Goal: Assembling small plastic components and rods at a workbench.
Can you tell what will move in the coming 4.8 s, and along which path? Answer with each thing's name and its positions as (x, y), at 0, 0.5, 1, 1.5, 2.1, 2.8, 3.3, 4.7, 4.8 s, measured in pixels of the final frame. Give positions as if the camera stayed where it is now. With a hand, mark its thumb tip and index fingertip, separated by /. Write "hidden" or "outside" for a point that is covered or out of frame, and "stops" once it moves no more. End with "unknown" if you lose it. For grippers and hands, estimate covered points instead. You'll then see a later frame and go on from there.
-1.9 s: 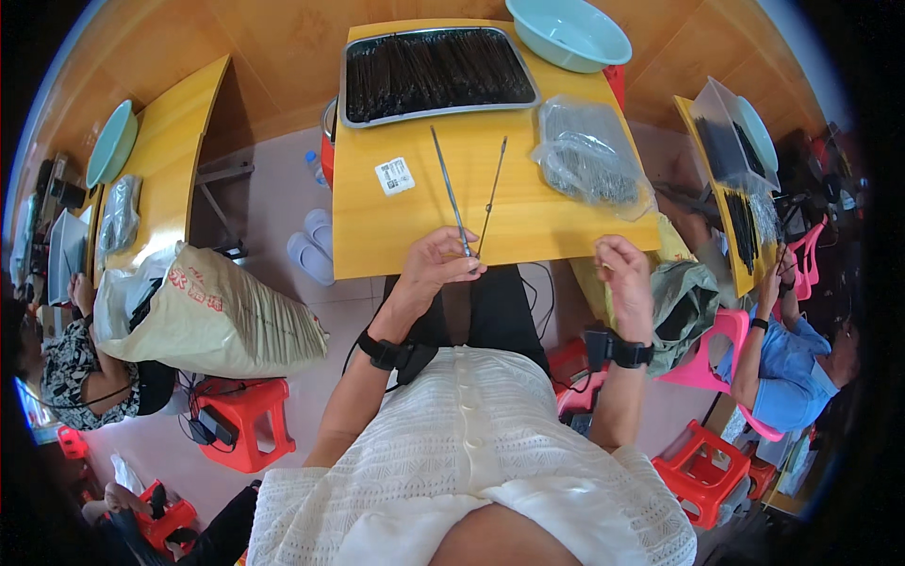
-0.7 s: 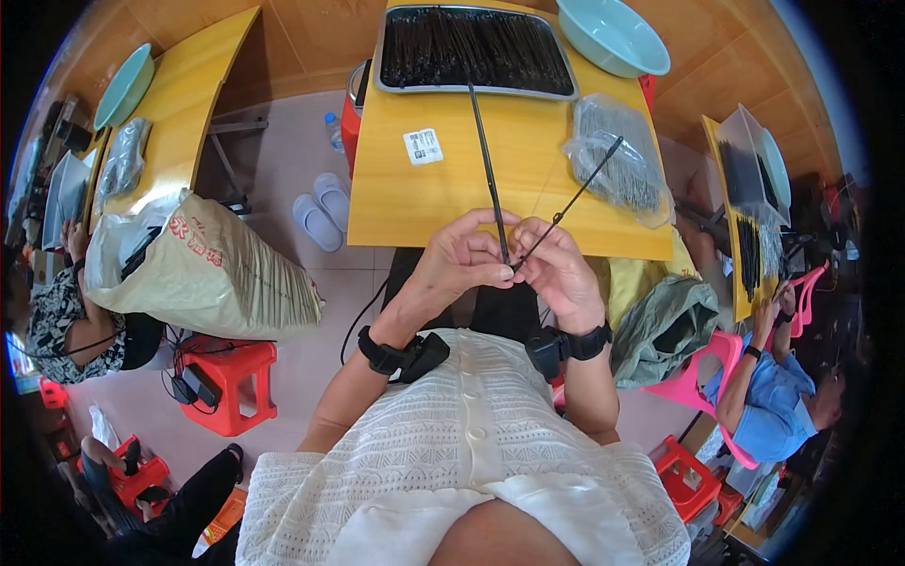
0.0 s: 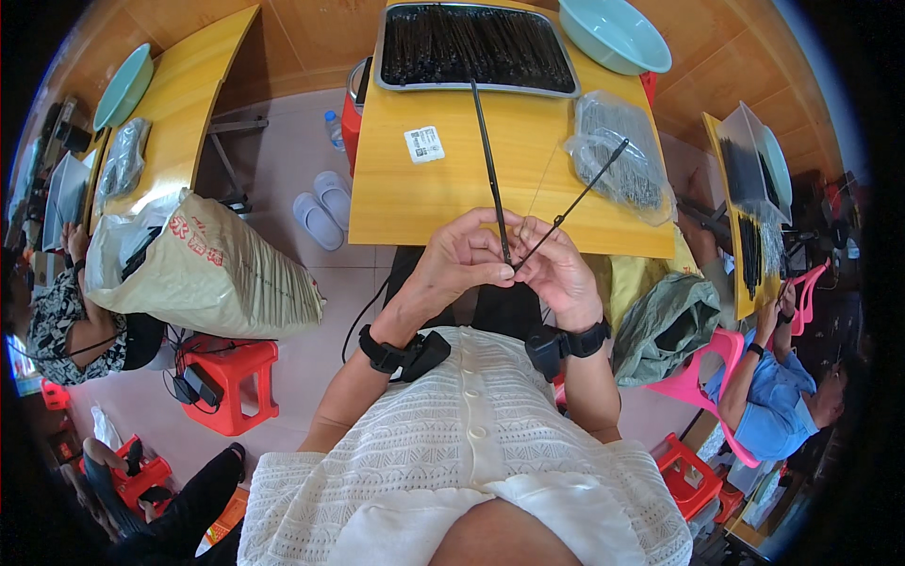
hinged black umbrella rib: (496, 194) (481, 189) (474, 203) (469, 206) (482, 210) (487, 215) (489, 219) (495, 227) (499, 226)
thin metal wire: (539, 190) (538, 207) (528, 180) (528, 191) (528, 202) (526, 207) (520, 205) stops
left hand: (512, 272)/(516, 221) (507, 262)/(506, 240) (501, 253)/(500, 249) (502, 247)/(501, 243) (502, 257)/(499, 254) (501, 262)/(498, 260) (499, 251)/(500, 245) (489, 257)/(484, 260) (492, 257)/(483, 260)
right hand: (529, 235)/(530, 242) (526, 229)/(522, 230) (524, 219)/(513, 217) (528, 218)/(534, 204) (523, 211)/(533, 192) (522, 218)/(532, 194) (511, 225)/(521, 202) (509, 230)/(512, 204) (511, 226)/(519, 189)

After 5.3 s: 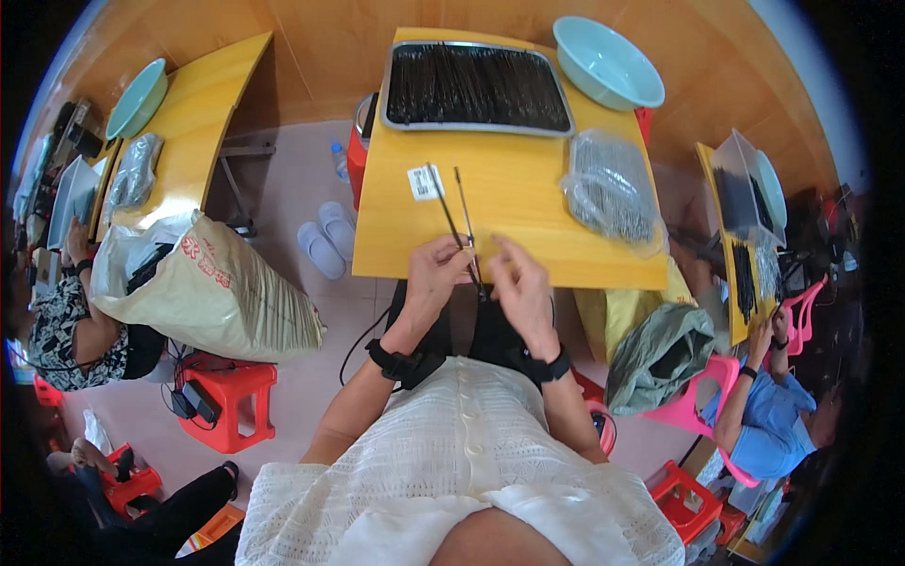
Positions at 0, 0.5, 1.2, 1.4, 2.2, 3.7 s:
hinged black umbrella rib: (458, 236) (463, 150) (476, 88) hidden hidden hidden
left hand: (473, 252)/(475, 249) (424, 217)/(415, 209) (424, 220)/(419, 221) (420, 219)/(416, 220) (420, 223)/(415, 223) (398, 212)/(397, 216)
right hand: (490, 265)/(497, 241) (478, 207)/(481, 188) (468, 94)/(476, 93) (488, 131)/(491, 131) (433, 78)/(448, 72) (573, 339)/(570, 333)

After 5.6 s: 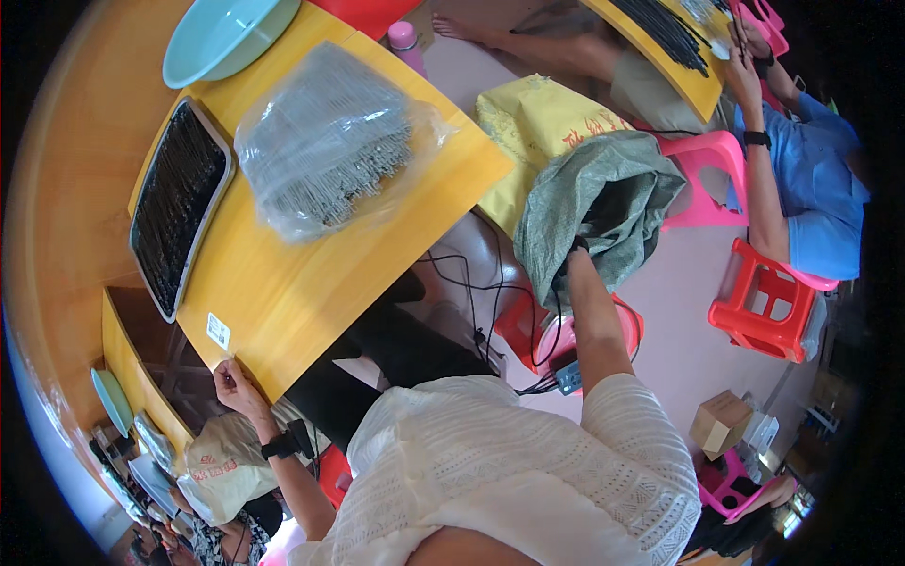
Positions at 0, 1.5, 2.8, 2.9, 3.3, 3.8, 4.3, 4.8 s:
bundle of black rods: hidden hidden hidden hidden hidden hidden (629, 212) (663, 223)

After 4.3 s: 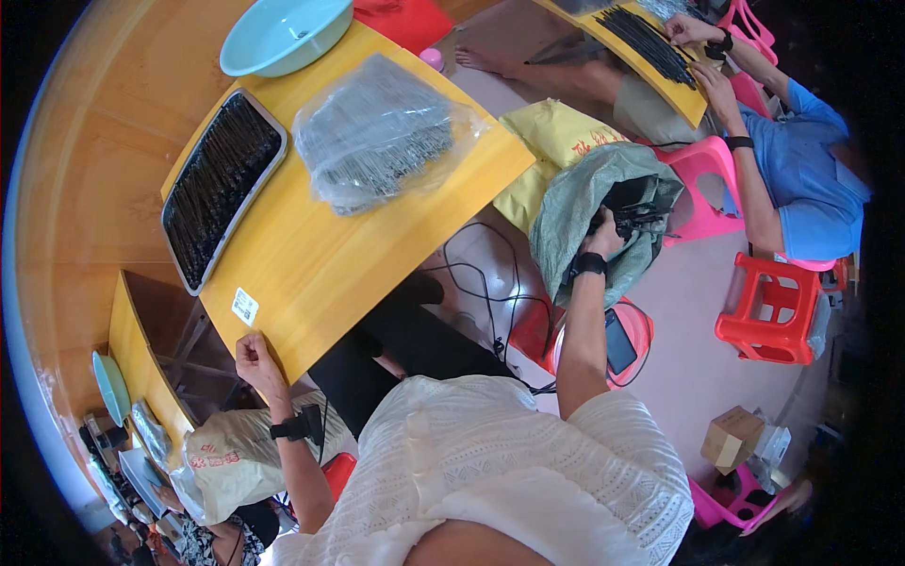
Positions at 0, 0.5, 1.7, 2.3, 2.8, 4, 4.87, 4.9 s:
bundle of black rods: (632, 218) (663, 222) (722, 295) (302, 288) (279, 295) (251, 261) (252, 273) (254, 270)
left hand: (256, 334)/(260, 341) (256, 332)/(260, 338) (441, 264)/(413, 205) (305, 336)/(300, 278) (305, 330)/(270, 267) (293, 286)/(267, 255) stops
right hand: (597, 208)/(611, 207) (661, 206)/(674, 209) (733, 281)/(739, 264) (287, 276)/(286, 278) (256, 283)/(255, 273) (233, 310)/(226, 286) (237, 320)/(210, 266) (239, 315)/(214, 265)

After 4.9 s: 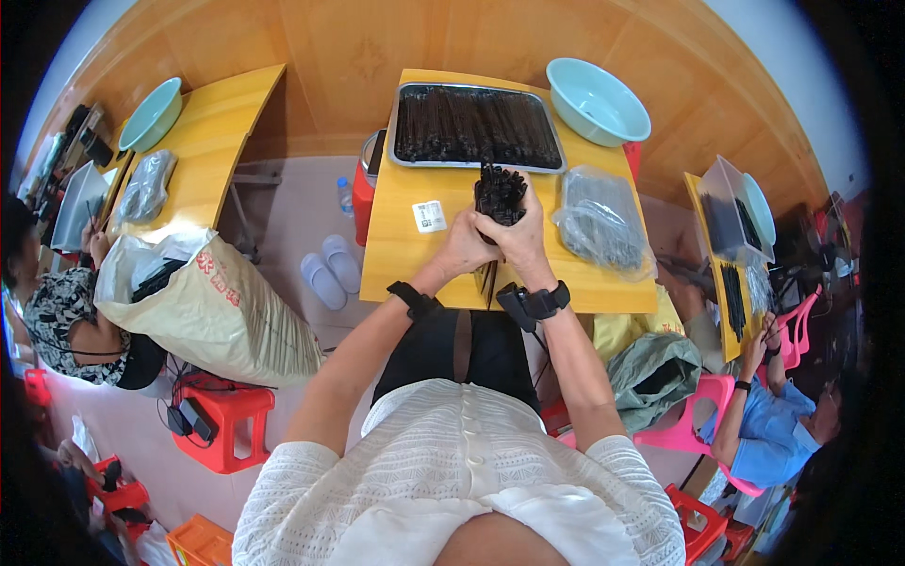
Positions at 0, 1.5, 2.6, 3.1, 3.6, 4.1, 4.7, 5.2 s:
bundle of black rods: (499, 209) (457, 231) (450, 226) (454, 229) stops
folded black umbrella rib: hidden hidden hidden hidden hidden (472, 306) (507, 241) (506, 246)
left hand: (514, 245)/(506, 209) (439, 221)/(473, 197) (422, 242)/(387, 215) (464, 234)/(434, 202) (440, 224)/(428, 205) (442, 226)/(440, 208) (417, 253)/(412, 231) (483, 260)/(472, 210)
right hand: (469, 220)/(496, 175) (480, 277)/(470, 244) (526, 254)/(531, 245) (477, 232)/(479, 210) (464, 320)/(468, 297) (498, 343)/(493, 327) (498, 303)/(503, 277) (453, 320)/(442, 299)

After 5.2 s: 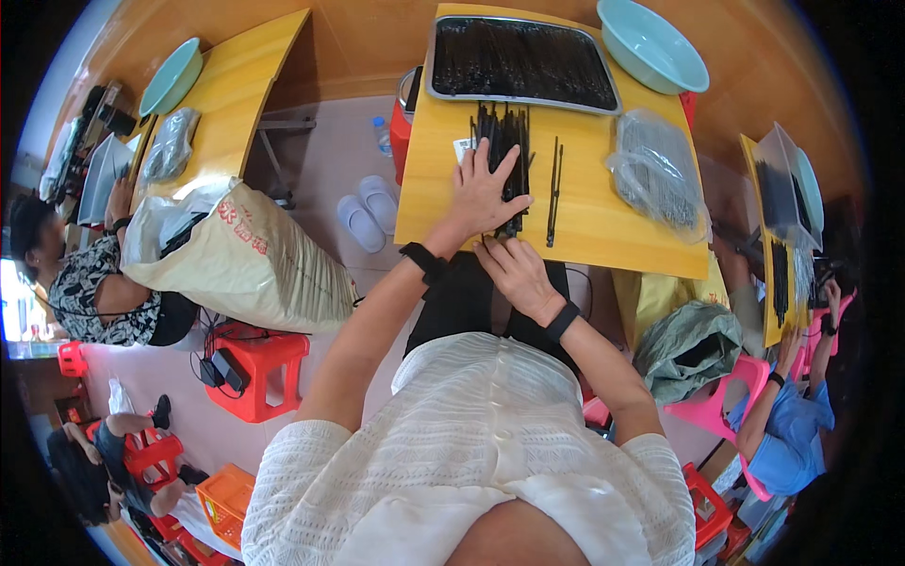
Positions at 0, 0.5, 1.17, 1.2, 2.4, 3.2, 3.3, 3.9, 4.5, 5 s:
folded black umbrella rib: (483, 243) (479, 248) (495, 273) (496, 273) (539, 189) hidden hidden hidden hidden hidden
left hand: (527, 202)/(515, 148) (514, 192)/(503, 145) (522, 226)/(513, 158) (520, 224)/(512, 158) (506, 255)/(486, 173) (495, 193)/(480, 158) (492, 188)/(474, 152) (472, 185)/(463, 156) (540, 260)/(546, 253) (651, 333)/(649, 296)
right hand: (493, 267)/(482, 243) (497, 299)/(484, 281) (490, 325)/(473, 308) (490, 327)/(472, 311) (541, 252)/(538, 234) (513, 180)/(521, 153) (523, 176)/(529, 150) (512, 255)/(540, 191) (691, 354)/(687, 345) (644, 324)/(656, 320)

